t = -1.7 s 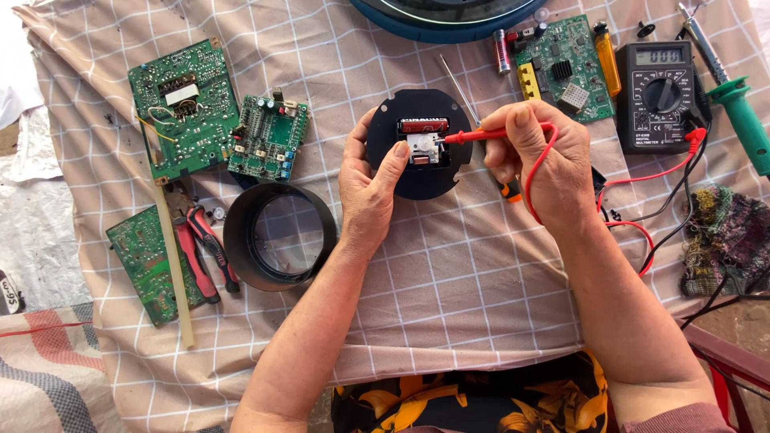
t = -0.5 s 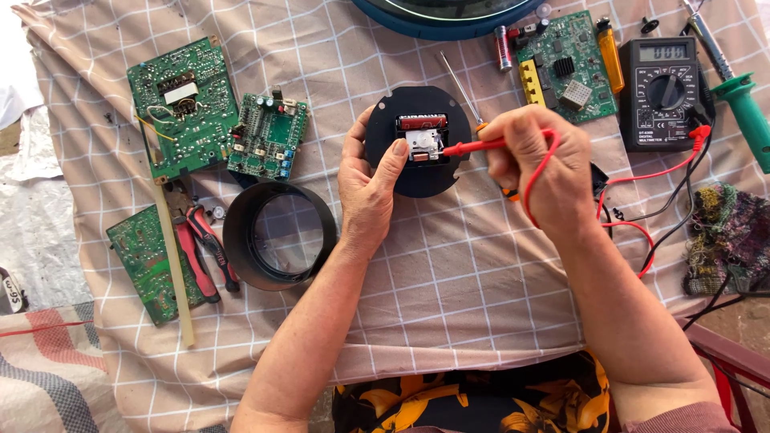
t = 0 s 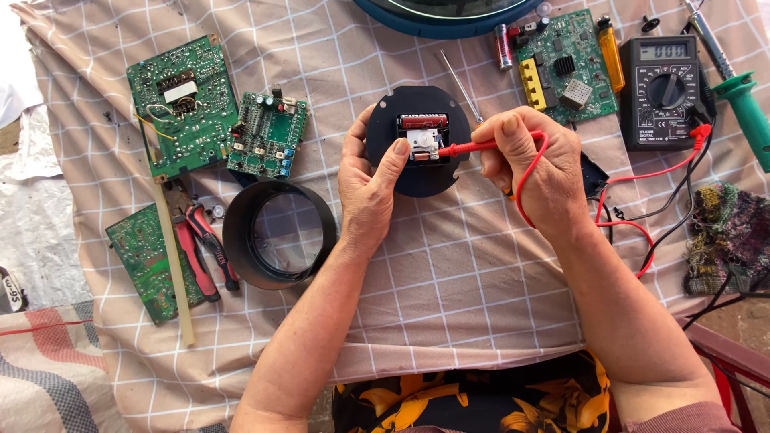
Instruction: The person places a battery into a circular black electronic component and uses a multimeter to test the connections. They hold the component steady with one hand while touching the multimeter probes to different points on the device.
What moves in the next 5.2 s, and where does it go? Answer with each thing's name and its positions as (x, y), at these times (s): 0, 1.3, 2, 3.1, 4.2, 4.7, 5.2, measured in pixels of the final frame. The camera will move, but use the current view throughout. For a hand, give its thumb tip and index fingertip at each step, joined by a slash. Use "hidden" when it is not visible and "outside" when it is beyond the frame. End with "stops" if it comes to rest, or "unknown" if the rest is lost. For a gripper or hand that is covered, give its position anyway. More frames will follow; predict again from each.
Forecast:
red multimeter probe: (486, 144) (493, 139) (500, 131) (496, 129) (493, 134) (490, 144) (482, 150)
right hand: (500, 112)/(476, 135) (508, 101)/(486, 131) (520, 97)/(493, 122) (513, 100)/(488, 120) (509, 102)/(483, 126) (507, 113)/(482, 134) (489, 126)/(472, 143)

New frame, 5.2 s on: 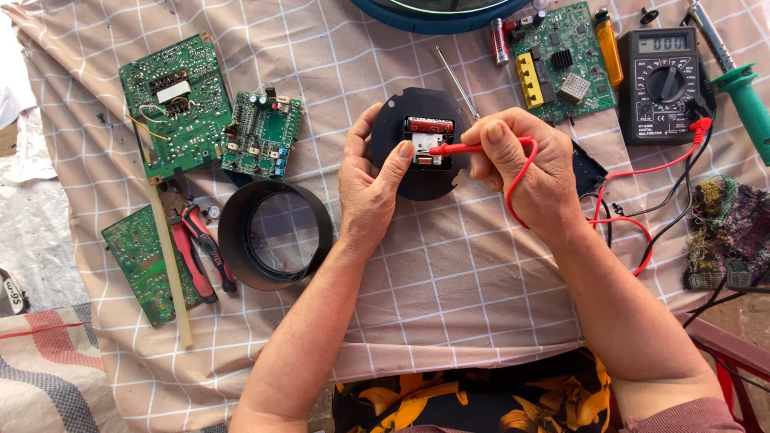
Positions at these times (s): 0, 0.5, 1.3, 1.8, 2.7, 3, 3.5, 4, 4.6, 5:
red multimeter probe: (478, 147) (476, 147) (469, 143) (470, 146) (468, 153) (531, 102) outside outside (496, 106) (481, 88)
left hand: (406, 144)/(381, 109) (418, 153)/(381, 108) (422, 157)/(379, 106) stops
right hand: (484, 122)/(468, 139) (467, 134)/(465, 141) (459, 148)/(461, 134) (459, 149)/(461, 135) (456, 159)/(458, 144) (515, 101)/(516, 88) outside outside (479, 139)/(475, 118) (499, 142)/(462, 118)

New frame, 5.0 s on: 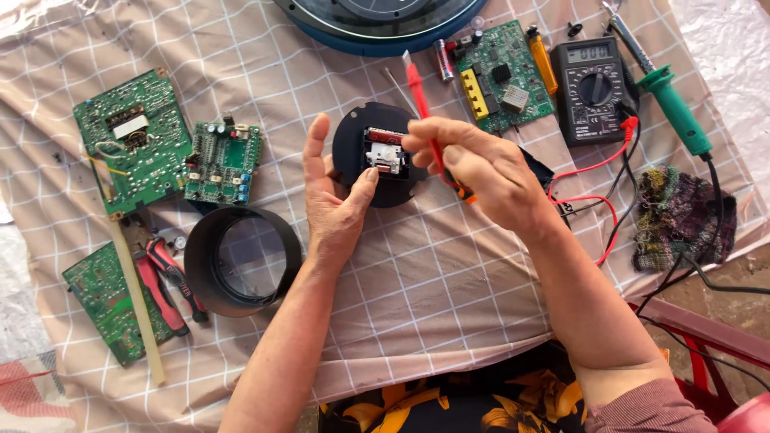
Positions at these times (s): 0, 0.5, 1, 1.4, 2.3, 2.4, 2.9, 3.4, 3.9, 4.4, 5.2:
red multimeter probe: (421, 102) (398, 158) (395, 161) (397, 162) (460, 129) (459, 128) (454, 131) (456, 132) (447, 139) (449, 138) (455, 132)
left hand: (380, 171)/(329, 123) (369, 162)/(372, 144) (366, 163)/(370, 155) (368, 169)/(371, 159) (386, 171)/(371, 144) stops
right hand: (443, 150)/(408, 131) (407, 170)/(397, 151) (399, 211)/(395, 211) (396, 179)/(394, 144) (451, 108)/(447, 128) (445, 110)/(444, 127) (436, 117)/(439, 129) (440, 118)/(440, 131) (428, 126)/(432, 136) (433, 123)/(435, 134) (435, 121)/(438, 131)

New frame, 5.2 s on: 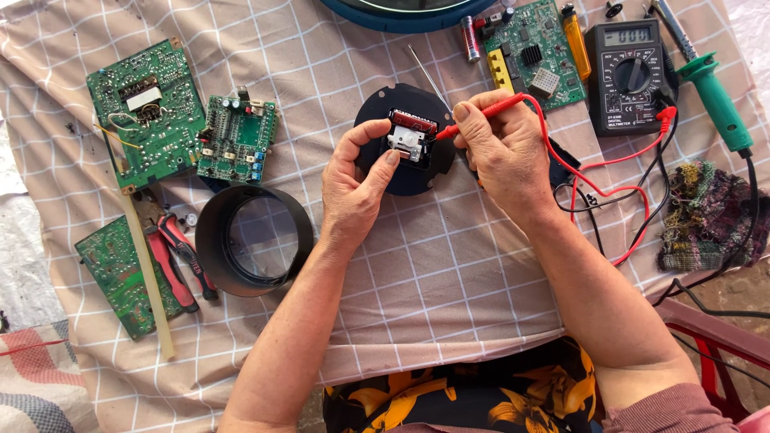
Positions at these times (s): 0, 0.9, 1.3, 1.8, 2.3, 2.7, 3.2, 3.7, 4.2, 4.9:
right hand: (458, 104)/(461, 115) (463, 102)/(465, 113) (456, 106)/(463, 115) (455, 108)/(463, 114) (461, 104)/(466, 116) (457, 108)/(464, 120) (455, 110)/(463, 121) (460, 105)/(464, 117) (454, 109)/(460, 118) (449, 116)/(455, 122)

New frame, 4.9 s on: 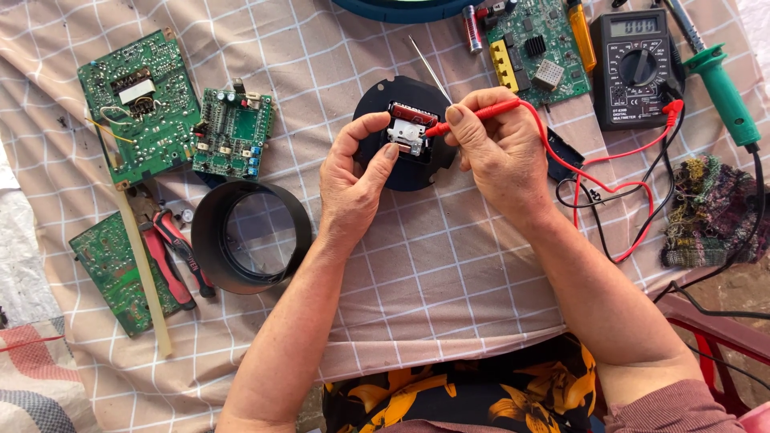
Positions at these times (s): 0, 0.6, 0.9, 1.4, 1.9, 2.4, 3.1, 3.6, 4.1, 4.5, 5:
red multimeter probe: (472, 118) (483, 113) (476, 117) (474, 119) (488, 108) (481, 109) (482, 114) (477, 116) (482, 113) (478, 114) (473, 120)
right hand: (450, 106)/(456, 113) (462, 99)/(465, 109) (453, 102)/(459, 113) (450, 106)/(457, 116) (469, 93)/(475, 106) (463, 97)/(470, 109) (464, 97)/(466, 110) (458, 104)/(464, 112) (464, 98)/(470, 111) (455, 103)/(464, 115) (453, 108)/(460, 116)

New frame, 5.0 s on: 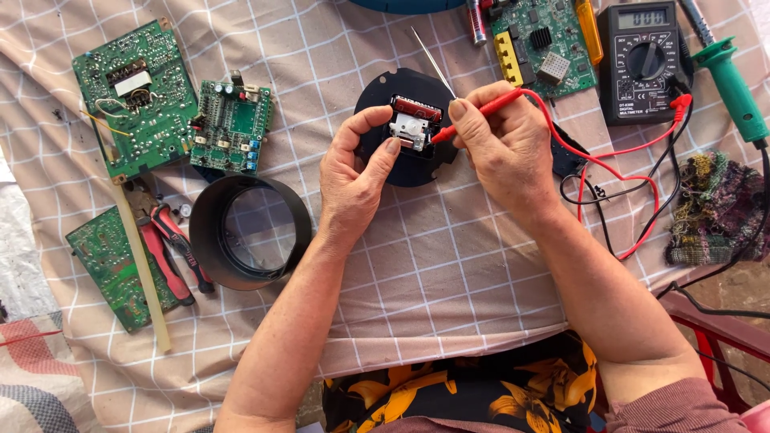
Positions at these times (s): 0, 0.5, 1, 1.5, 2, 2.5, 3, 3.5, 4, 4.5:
right hand: (457, 103)/(463, 111) (460, 99)/(466, 108) (456, 103)/(460, 111) (469, 92)/(468, 106) (471, 90)/(472, 104) (470, 89)/(470, 102) (472, 91)/(475, 103) (470, 95)/(473, 103) (464, 98)/(469, 109) (471, 93)/(474, 105)

